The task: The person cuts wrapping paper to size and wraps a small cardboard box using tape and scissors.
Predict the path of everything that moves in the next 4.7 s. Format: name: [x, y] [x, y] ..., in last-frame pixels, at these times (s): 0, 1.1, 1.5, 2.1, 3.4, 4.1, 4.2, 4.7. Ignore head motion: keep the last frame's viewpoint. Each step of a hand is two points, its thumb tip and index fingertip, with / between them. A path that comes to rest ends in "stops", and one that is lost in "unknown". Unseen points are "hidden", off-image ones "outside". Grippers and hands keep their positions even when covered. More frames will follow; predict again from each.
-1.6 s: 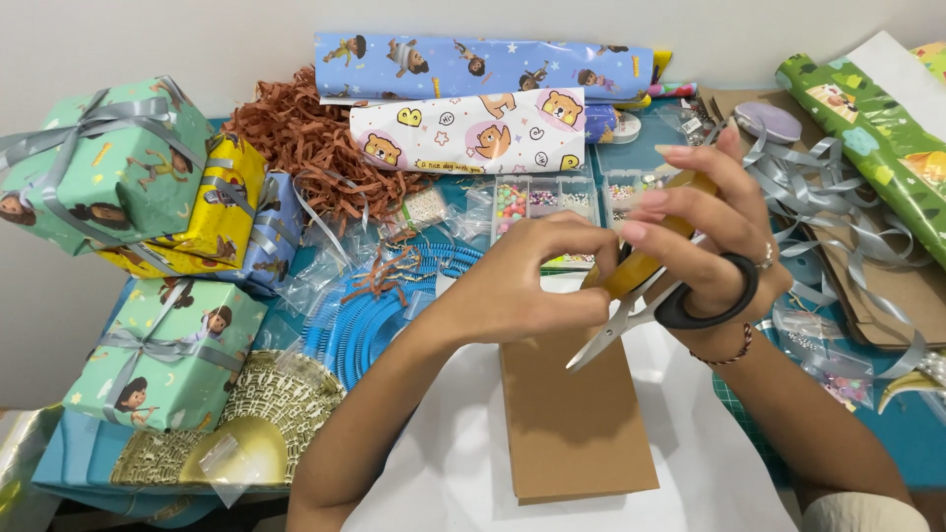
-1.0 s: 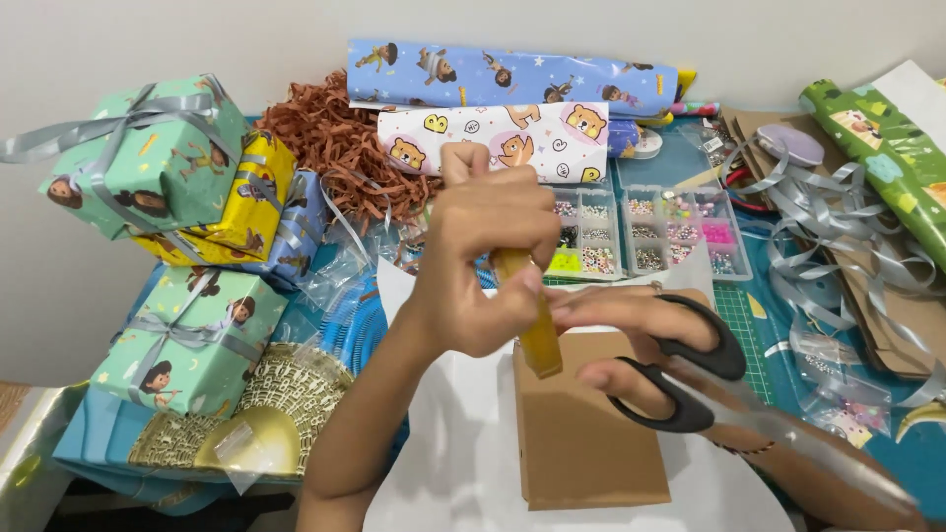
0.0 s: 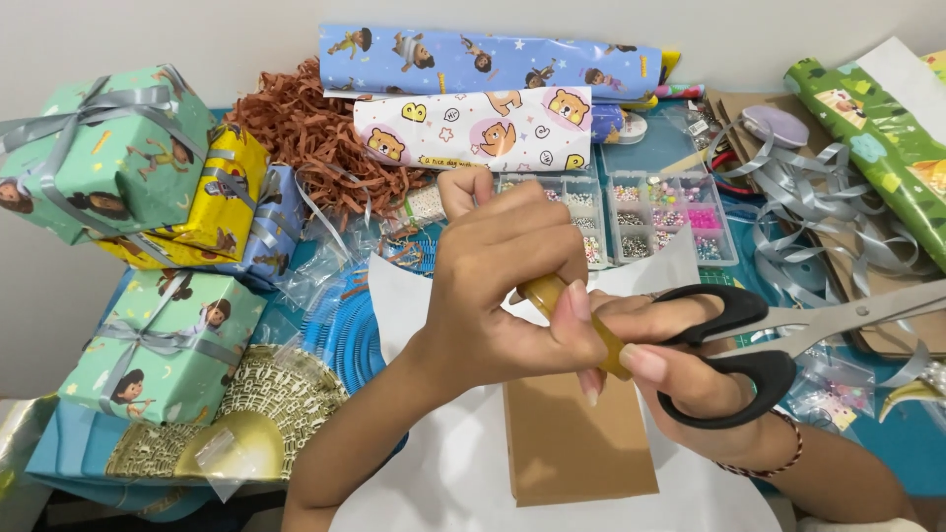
roll of yellowish clear tape: [576, 322] [576, 293] [576, 276] [577, 268] [589, 270] [585, 266] [584, 267] [574, 211]
black-handled scissors: [783, 334] [790, 306] [787, 279] [777, 284] [769, 262] [783, 257] stops
left hand: [569, 288]/[547, 300] [569, 256]/[547, 285] [571, 247]/[547, 270] [569, 236]/[544, 261] [574, 230]/[552, 258] [571, 226]/[550, 257] [575, 227]/[551, 260] [574, 167]/[559, 129]
right hand: [631, 356]/[591, 380] [637, 325]/[576, 322] [630, 309]/[581, 317] [631, 294]/[579, 302] [632, 299]/[592, 310] [635, 287]/[577, 293] [629, 287]/[582, 308] [627, 247]/[587, 271]

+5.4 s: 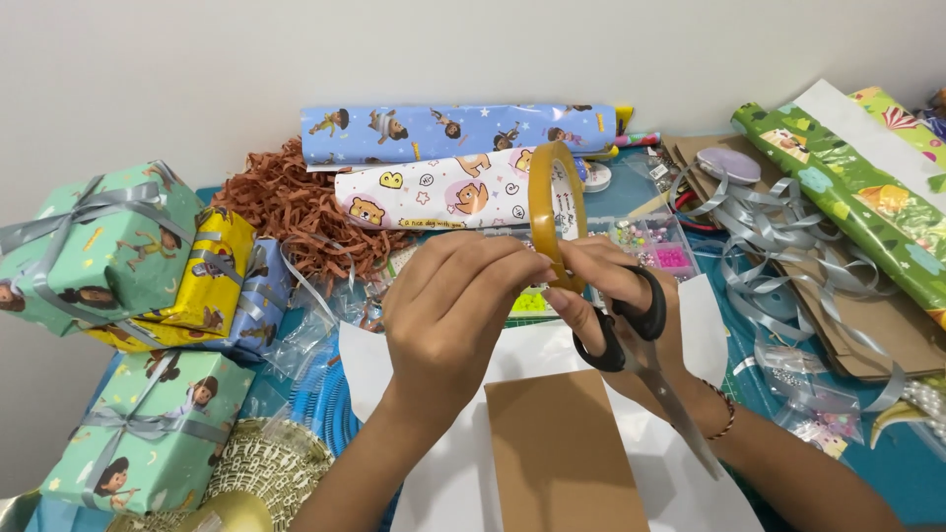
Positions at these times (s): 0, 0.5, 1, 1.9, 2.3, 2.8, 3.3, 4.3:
roll of yellowish clear tape: [557, 214] [564, 206] [551, 213] [527, 245] stops
black-handled scissors: [639, 355] [613, 364] [618, 343] [602, 283] [600, 273] [605, 273] [593, 281] [580, 287]
left hand: [530, 261]/[533, 267] [511, 237]/[514, 261] [512, 251]/[503, 259] [489, 240]/[483, 232] [498, 227]/[500, 233] [475, 221]/[474, 240] [513, 246]/[494, 215] [497, 266]/[485, 247]
right hand: [551, 293]/[549, 255] [544, 284]/[545, 251] [543, 289]/[538, 250] [548, 277]/[532, 254] [548, 272]/[533, 244] [550, 272]/[536, 245] [544, 275]/[533, 245] [540, 275]/[532, 248]

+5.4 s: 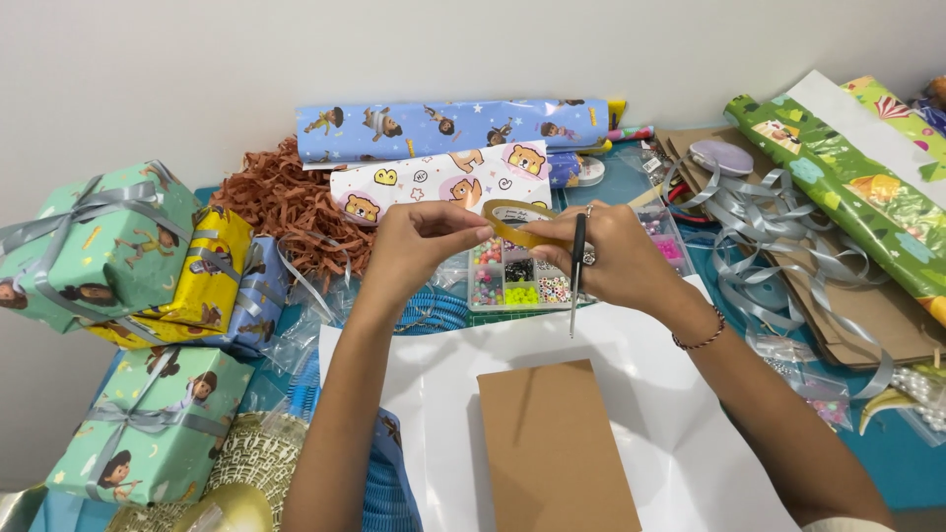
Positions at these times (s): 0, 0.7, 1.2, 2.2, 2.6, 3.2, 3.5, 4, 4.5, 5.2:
roll of yellowish clear tape: [522, 223] [522, 221] [504, 240] [496, 306] [495, 312] [506, 316] [518, 328] [511, 328] [504, 329] [503, 337]
black-handled scissors: [576, 270] [575, 270] [576, 272] [597, 279] [582, 289] [572, 288] [567, 290] [560, 287] stops
left hand: [496, 237]/[490, 224] [501, 230]/[491, 218] [478, 233]/[475, 222] [477, 263]/[472, 268] [490, 271]/[487, 280] [504, 282]/[506, 284] [513, 291]/[515, 288] [504, 293]/[505, 292] [503, 291]/[505, 289] [507, 291]/[510, 286]
right hand: [534, 252]/[526, 227] [533, 249]/[524, 224] [524, 265]/[509, 239] [617, 297]/[620, 289] [595, 324]/[619, 302] [585, 326]/[622, 304] [578, 327]/[621, 306] [574, 315]/[606, 301] [576, 311]/[609, 302] [581, 307]/[607, 308]

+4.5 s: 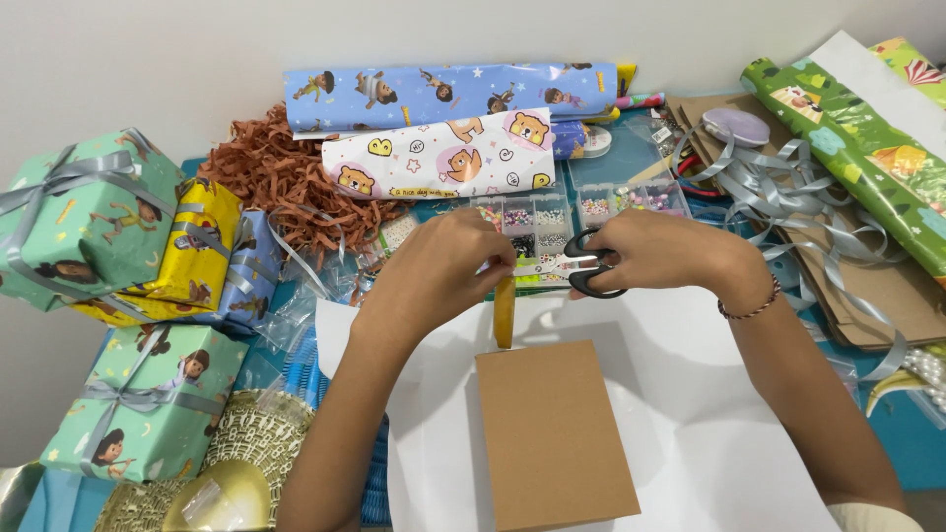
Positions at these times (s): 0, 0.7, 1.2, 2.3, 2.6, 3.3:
roll of yellowish clear tape: [504, 310] [503, 318] [507, 324] [784, 205] [794, 205] [807, 208]
black-handled scissors: [562, 265] [564, 263] [571, 266] [775, 237] [778, 241] [786, 246]
small piece of clear tape: hidden hidden [485, 236] [355, 267] [361, 275] hidden
left hand: [504, 270]/[506, 268] [508, 271]/[512, 264] [467, 235]/[473, 227] [346, 241]/[326, 277] [353, 247]/[336, 281] [380, 450]/[370, 439]
right hand: [580, 290]/[615, 282] [585, 287]/[612, 287] [582, 293]/[579, 266] [794, 253]/[795, 227] [795, 228]/[798, 250] [784, 389]/[809, 434]

